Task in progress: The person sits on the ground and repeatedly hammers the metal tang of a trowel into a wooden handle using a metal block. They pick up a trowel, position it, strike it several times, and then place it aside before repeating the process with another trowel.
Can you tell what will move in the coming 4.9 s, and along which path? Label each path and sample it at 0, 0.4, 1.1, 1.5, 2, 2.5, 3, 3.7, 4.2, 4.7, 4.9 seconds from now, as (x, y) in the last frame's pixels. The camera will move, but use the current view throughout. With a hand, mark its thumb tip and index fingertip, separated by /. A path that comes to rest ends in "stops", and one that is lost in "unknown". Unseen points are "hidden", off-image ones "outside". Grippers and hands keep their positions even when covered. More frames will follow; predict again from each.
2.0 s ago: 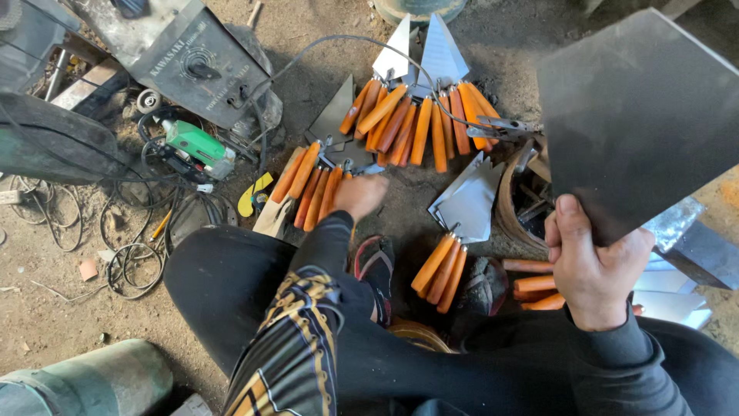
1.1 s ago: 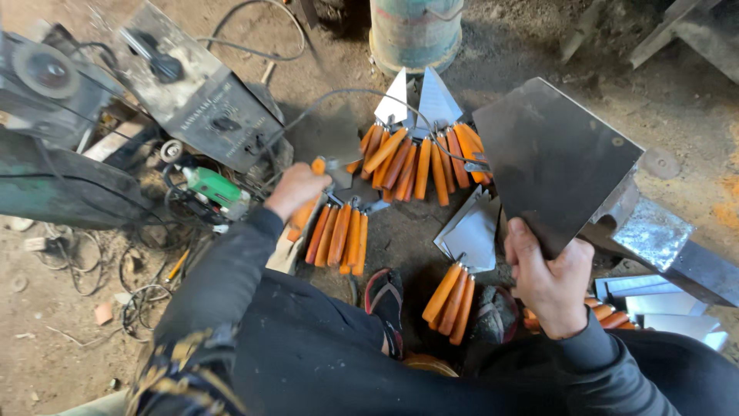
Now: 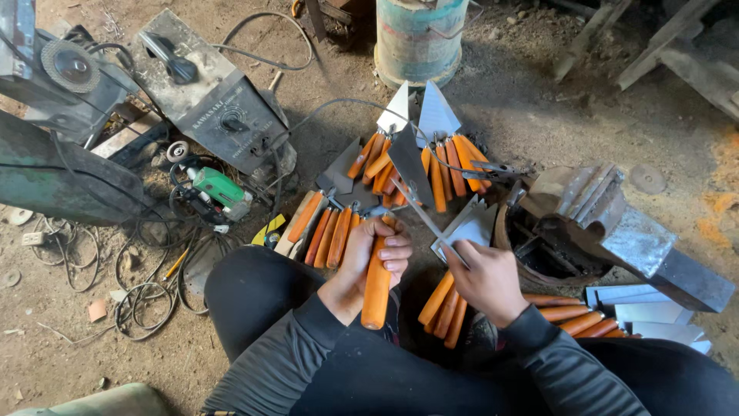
dark rectangular metal plate: (427, 220) (476, 239) (465, 225) (460, 223) (462, 224) (460, 251) (435, 236) (455, 241) (446, 219) (618, 144) (596, 147)
orange-handled pointed trowel: (395, 206) (398, 194) (395, 185) (400, 181) (392, 182) (394, 195) (389, 205) (381, 193) (384, 197) (435, 247) (455, 253)
left hand: (392, 230)/(390, 234) (407, 225)/(397, 231) (405, 227)/(406, 218) (407, 222)/(396, 227) (390, 218)/(378, 219) (366, 217)/(360, 221) (356, 214)/(353, 220) (343, 210)/(341, 210) (353, 212)/(343, 206) (433, 250)/(425, 240) (455, 259)/(445, 246)
right hand: (448, 255)/(459, 259) (466, 267)/(465, 261) (448, 255)/(451, 252) (455, 258)/(455, 256) (458, 253)/(460, 252) (461, 273)/(463, 273) (453, 272)/(459, 270) (459, 275)/(462, 273) (463, 258)/(474, 262) (559, 198)/(548, 215) (548, 199)/(539, 212)

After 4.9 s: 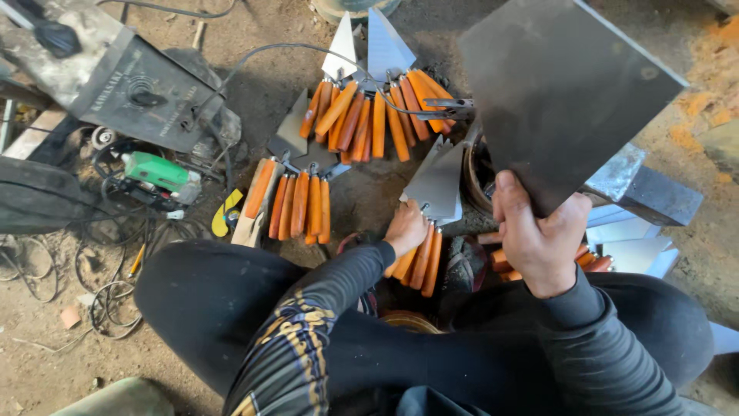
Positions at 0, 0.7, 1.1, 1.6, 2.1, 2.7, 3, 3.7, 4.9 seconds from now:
dark rectangular metal plate: (563, 98) (550, 105) (523, 98) (515, 94) (414, 186) (417, 255) (392, 231) (386, 225) (405, 228)
orange-handled pointed trowel: (425, 208) (430, 216) (426, 230) stops
orange-handled pointed trowel: (277, 158) (277, 158) (277, 158) (259, 150) (301, 200) (326, 217) (321, 218) (313, 228) (311, 200)
left hand: (423, 218)/(412, 205) (421, 214)/(412, 208) (283, 174)/(275, 170) (258, 158)/(254, 163) (310, 218)/(307, 210) (337, 215)/(332, 234) (332, 213)/(328, 234) (327, 217)/(320, 240) (339, 228)/(340, 219)
right hand: (507, 173)/(498, 188) (504, 169)/(498, 186) (488, 169)/(483, 193) (475, 170)/(468, 181) (418, 245)/(423, 255) (409, 265)/(417, 272) (404, 265)/(411, 268) (401, 257)/(407, 259) (399, 271)/(400, 259)

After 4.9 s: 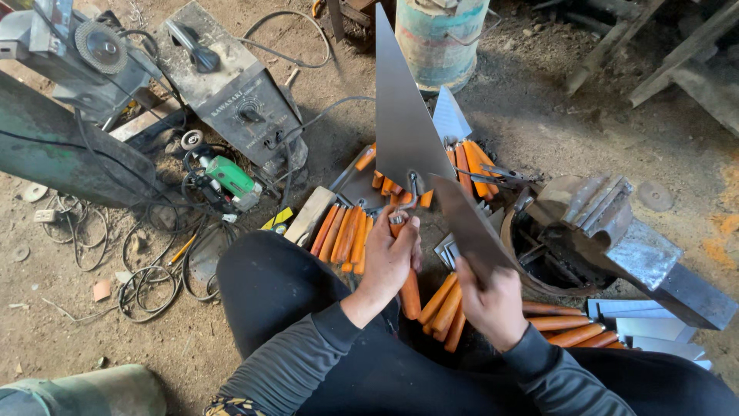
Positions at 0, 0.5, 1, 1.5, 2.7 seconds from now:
dark rectangular metal plate: (471, 229) (464, 225) (466, 224) (442, 224) (442, 226)
orange-handled pointed trowel: (411, 185) (413, 184) (387, 177) (391, 183) (394, 195)
left hand: (414, 221)/(415, 216) (415, 221)/(403, 223) (374, 210)/(358, 207) (359, 201)/(356, 202) (376, 201)/(368, 204)
right hand: (461, 262)/(461, 255) (459, 258)/(458, 255) (472, 262)/(474, 262) (466, 269)/(478, 274) (460, 267)/(471, 271)

